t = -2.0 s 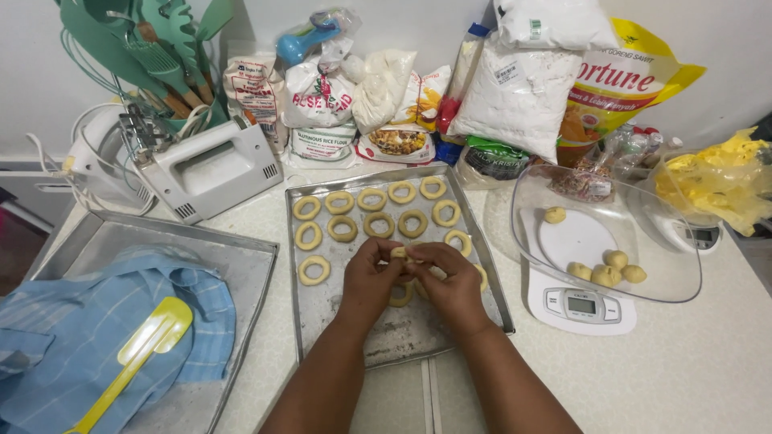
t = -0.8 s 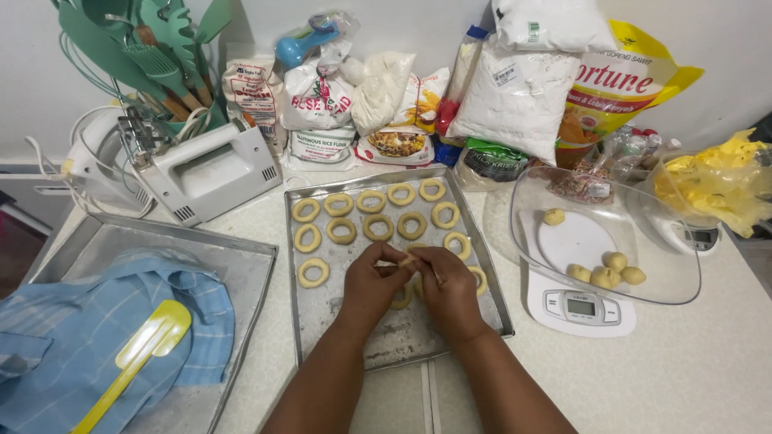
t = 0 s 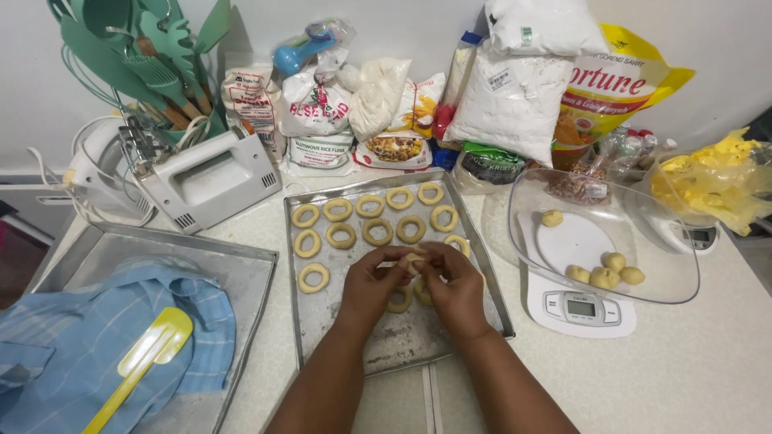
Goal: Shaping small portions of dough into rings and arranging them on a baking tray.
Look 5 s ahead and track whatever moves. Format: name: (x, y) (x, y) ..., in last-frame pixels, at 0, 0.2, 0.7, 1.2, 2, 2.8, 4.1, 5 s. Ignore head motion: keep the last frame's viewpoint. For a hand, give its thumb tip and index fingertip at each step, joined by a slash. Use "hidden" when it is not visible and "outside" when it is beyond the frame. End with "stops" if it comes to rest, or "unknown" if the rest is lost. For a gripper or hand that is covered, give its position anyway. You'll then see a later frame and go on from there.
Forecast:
left hand: (409, 258)/(411, 251) (405, 259)/(402, 242) (398, 255)/(404, 249) (405, 255)/(407, 248) (405, 256)/(409, 254) (407, 258)/(410, 255) (406, 257)/(405, 251) (410, 261)/(402, 267)
right hand: (420, 262)/(422, 247) (417, 262)/(412, 254) (403, 271)/(403, 252) (410, 263)/(409, 251) (412, 264)/(415, 259) (418, 265)/(418, 271) (407, 265)/(402, 242) (412, 270)/(412, 260)

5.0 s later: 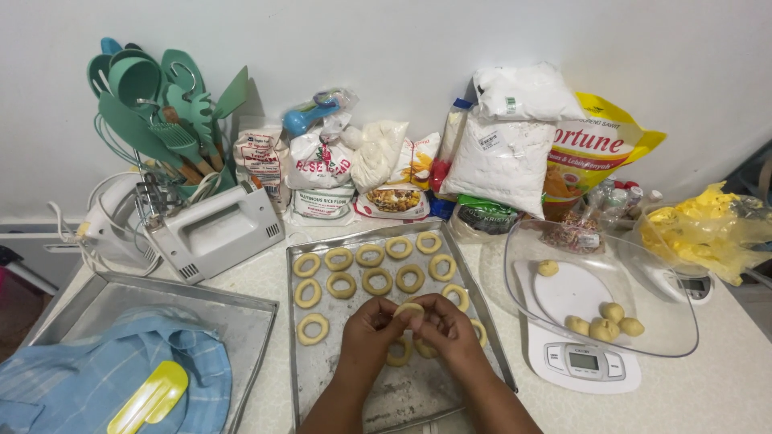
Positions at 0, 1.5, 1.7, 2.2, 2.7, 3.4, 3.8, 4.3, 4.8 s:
left hand: (410, 313)/(402, 319) (416, 315)/(412, 312) (416, 314)/(413, 310) (410, 310)/(407, 307) (409, 312)/(406, 315) (405, 311)/(411, 318) (424, 321)/(418, 323) (423, 320)/(397, 294) (404, 310)/(404, 317)
right hand: (412, 322)/(412, 312) (416, 319)/(422, 286) (417, 318)/(419, 290) (411, 317)/(413, 313) (416, 313)/(417, 316) (415, 317)/(411, 318) (424, 316)/(415, 317) (418, 317)/(415, 310) (419, 325)/(426, 285)

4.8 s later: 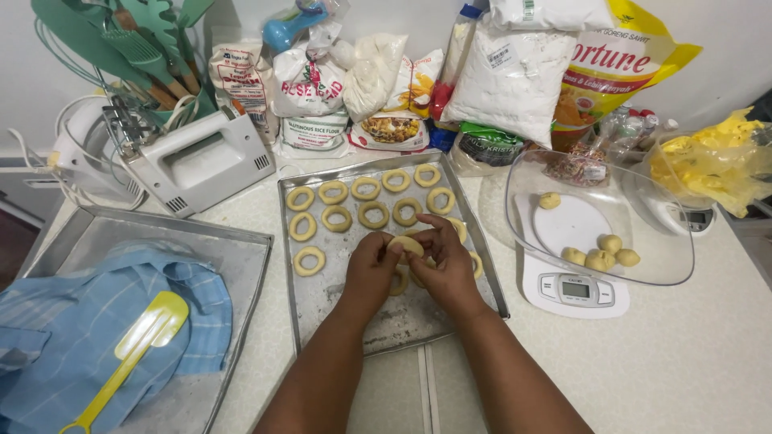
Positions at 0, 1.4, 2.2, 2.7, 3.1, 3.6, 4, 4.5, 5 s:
left hand: (398, 242)/(398, 248) (412, 248)/(407, 261) (404, 239)/(407, 253) (405, 243)/(411, 256) (400, 240)/(408, 246) (399, 242)/(403, 236) (401, 243)/(399, 231) (408, 248)/(410, 230) (399, 241)/(407, 228)
right hand: (413, 256)/(421, 216) (420, 255)/(421, 217) (409, 246)/(407, 239) (410, 249)/(407, 240) (404, 250)/(405, 233) (401, 253)/(402, 238) (407, 245)/(406, 233) (411, 248)/(407, 238) (412, 246)/(403, 242)

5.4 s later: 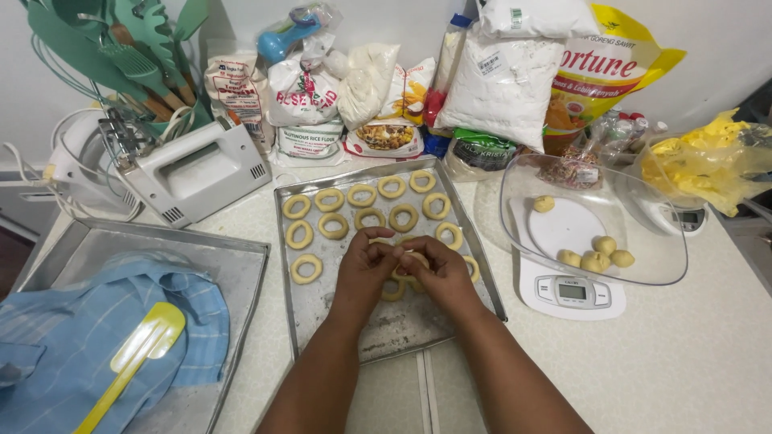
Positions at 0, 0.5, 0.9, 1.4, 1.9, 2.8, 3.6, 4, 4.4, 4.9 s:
pale yellow dough piece: (411, 264) (407, 260) (406, 262) (403, 254) (343, 244) (341, 258) stops
pale yellow dough piece: (543, 204) (543, 204) (543, 204) (543, 204) (543, 204) (543, 204) (537, 187) (534, 177) (398, 250) (402, 256)
left hand: (400, 250)/(393, 235) (399, 247)/(396, 238) (390, 244)/(393, 237) (402, 245)/(402, 245) (349, 255)/(346, 246) (335, 251)/(343, 230) (342, 235)/(340, 225) (372, 242)/(373, 229) (383, 244)/(393, 231) (408, 257)/(404, 244)
right hand: (402, 255)/(399, 245) (407, 249)/(402, 245) (404, 251)/(397, 247) (429, 235)/(413, 232) (440, 230)/(422, 234) (486, 212)/(476, 210) (553, 203)/(547, 194) (528, 176)/(547, 161) (408, 241)/(402, 232) (406, 253)/(405, 242)

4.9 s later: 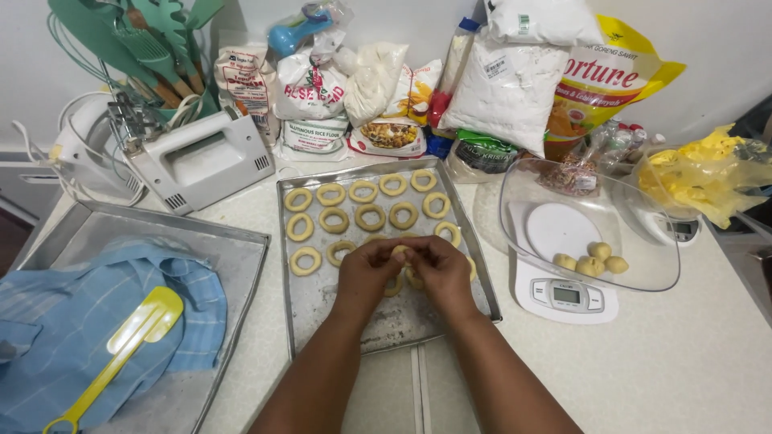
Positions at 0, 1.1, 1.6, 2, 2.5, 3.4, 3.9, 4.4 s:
left hand: (407, 253)/(403, 240) (395, 252)/(394, 244) (399, 252)/(402, 248) (399, 255)/(400, 241) (395, 254)/(405, 240) (400, 257)/(398, 252) (391, 250)/(395, 244) (402, 260)/(396, 243)

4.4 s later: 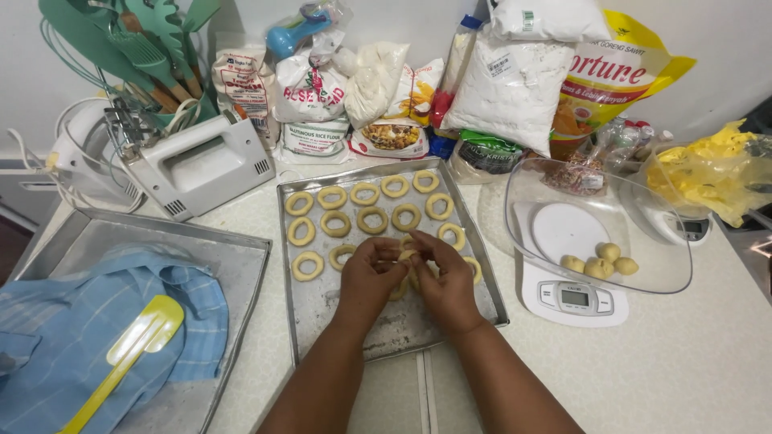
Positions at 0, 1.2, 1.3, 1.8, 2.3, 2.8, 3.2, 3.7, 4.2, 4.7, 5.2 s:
pale yellow dough piece: (407, 256) (389, 253) (391, 255) (408, 260) (404, 258) (400, 255) (401, 261) (400, 250) (399, 249) (408, 253) (402, 250)
left hand: (406, 264)/(399, 247) (395, 257)/(395, 246) (396, 257)/(396, 247) (405, 253)/(411, 245) (397, 246)/(402, 244) (397, 242)/(405, 245) (395, 244)/(402, 251) (390, 243)/(395, 239) (400, 245)/(396, 238) (402, 252)/(402, 239) (409, 255)/(401, 239)
right hand: (416, 256)/(413, 231) (398, 266)/(393, 241) (400, 265)/(395, 244) (418, 250)/(412, 245) (414, 247)/(404, 244) (396, 262)/(405, 256) (404, 257)/(406, 252) (408, 257)/(410, 237) (411, 248)/(415, 232) (414, 253)/(416, 251) (411, 248)/(413, 237)

